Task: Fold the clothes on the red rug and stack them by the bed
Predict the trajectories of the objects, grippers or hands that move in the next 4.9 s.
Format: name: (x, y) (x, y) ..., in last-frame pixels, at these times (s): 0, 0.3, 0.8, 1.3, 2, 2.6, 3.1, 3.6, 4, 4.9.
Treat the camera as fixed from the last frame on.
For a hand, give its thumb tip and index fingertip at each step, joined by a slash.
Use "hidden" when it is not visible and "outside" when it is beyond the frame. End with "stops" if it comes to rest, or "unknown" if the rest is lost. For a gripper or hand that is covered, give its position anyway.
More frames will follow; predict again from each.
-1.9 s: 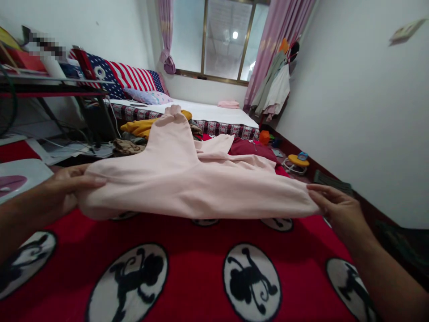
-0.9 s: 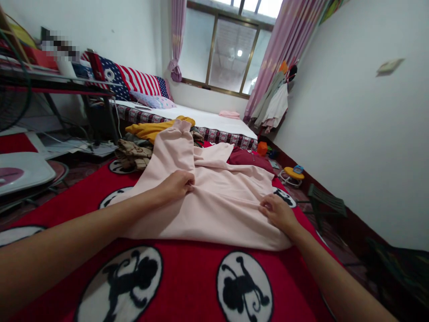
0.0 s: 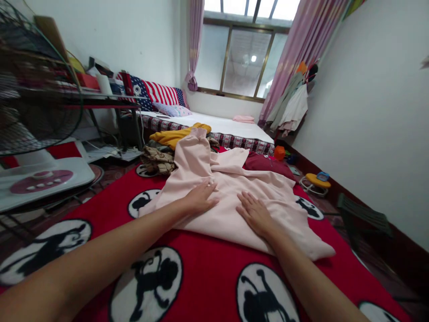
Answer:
pale pink sweatshirt: (227, 199) (221, 200) (221, 201) (241, 201) (237, 195) (233, 194) (237, 203) (237, 204) (228, 195) (239, 191)
left hand: (218, 200)/(218, 187) (185, 149)/(184, 139) (194, 136)/(192, 139) (231, 222)/(255, 199) (148, 228)/(169, 221) (165, 195)/(166, 190) (149, 212)/(147, 214) (151, 207)/(155, 205) (147, 186)/(147, 188) (157, 200)/(160, 183)
right hand: (237, 207)/(236, 196) (239, 206)/(238, 197) (241, 205)/(239, 198) (272, 193)/(262, 194) (319, 187)/(304, 176) (289, 193)/(283, 187) unknown

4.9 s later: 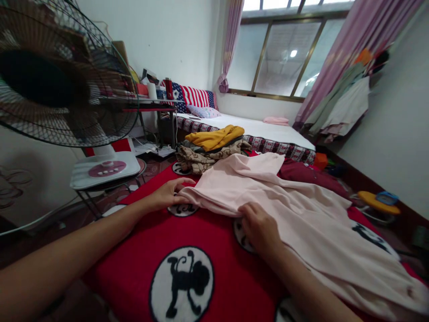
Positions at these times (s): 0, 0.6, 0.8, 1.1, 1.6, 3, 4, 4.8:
pale pink sweatshirt: (278, 204) (278, 201) (268, 208) (266, 209) (275, 213) (271, 212) (267, 208) (256, 205)
left hand: (191, 198)/(194, 182) (217, 190)/(214, 191) (242, 199)/(240, 187) (258, 191)/(253, 186) (268, 205)/(268, 201) (248, 198)/(244, 200) (253, 215)/(252, 207) (226, 216)/(235, 217)
right hand: (248, 216)/(239, 211) (258, 211)/(255, 216) (299, 212)/(294, 211) (380, 248)/(376, 240) (403, 249)/(405, 250) (380, 268)/(373, 263) (314, 272)/(302, 251) (388, 292)/(344, 248)

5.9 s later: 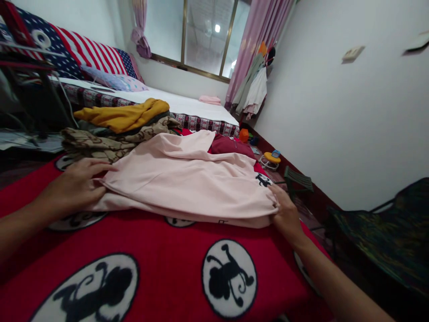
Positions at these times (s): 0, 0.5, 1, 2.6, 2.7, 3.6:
pale pink sweatshirt: (188, 182) (190, 185) (204, 182) (192, 181) (191, 185) (188, 186)
left hand: (110, 181)/(118, 173) (135, 189)/(140, 198) (193, 191)/(195, 176) (126, 188)/(128, 187) unknown
right hand: (273, 205)/(265, 186) (268, 214)/(254, 202) (226, 195)/(223, 184) (255, 199)/(255, 198) (261, 202)/(261, 203) (236, 191)/(233, 178)

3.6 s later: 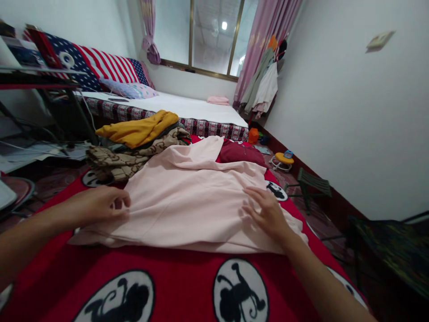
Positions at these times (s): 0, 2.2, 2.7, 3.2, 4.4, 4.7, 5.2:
pale pink sweatshirt: (198, 201) (208, 193) (206, 210) (203, 211) (199, 210) (194, 215) (207, 213)
right hand: (246, 206)/(243, 191) (221, 184)/(217, 186) (235, 176)/(237, 173) unknown

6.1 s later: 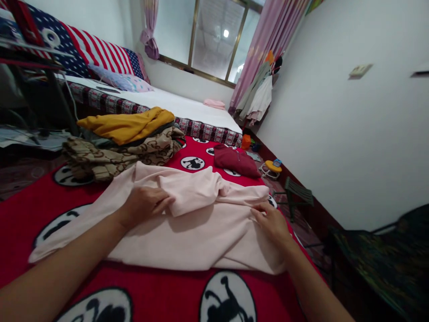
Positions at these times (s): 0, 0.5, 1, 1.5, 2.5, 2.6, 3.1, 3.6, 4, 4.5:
left hand: (170, 196)/(161, 203) (169, 201)/(163, 202) (168, 205)/(170, 202) (167, 209)/(165, 211) (163, 194)/(164, 197) (163, 197)/(165, 199) (167, 205)/(171, 207) (151, 184)/(155, 162) (144, 168)/(147, 172) (146, 174)/(146, 176)
right hand: (252, 209)/(251, 208) (244, 219)/(246, 215) (242, 217)/(245, 212) (260, 209)/(256, 202) (250, 213)/(252, 217) (243, 205)/(242, 206) (213, 197)/(207, 187) (250, 220)/(252, 211) (266, 200)/(265, 189) (248, 203)/(239, 200)

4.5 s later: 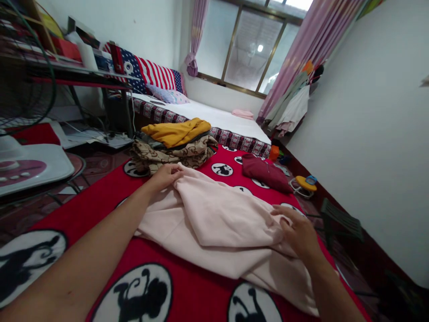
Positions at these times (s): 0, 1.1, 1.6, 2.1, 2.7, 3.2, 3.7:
pale pink sweatshirt: (225, 228) (217, 224) (216, 224) (218, 225) (220, 221) (218, 218) (210, 218)
left hand: (187, 174)/(185, 176) (184, 172)/(182, 166) (212, 195)/(214, 188) (220, 228)/(226, 203) (227, 232)/(237, 219) (238, 258)/(227, 260) (186, 216)/(180, 215)
right hand: (280, 219)/(270, 213) (220, 229)/(215, 230) (256, 206)/(257, 199) (295, 220)/(294, 215) (290, 218)/(288, 210) (283, 252)/(277, 255) (279, 246)/(266, 232)

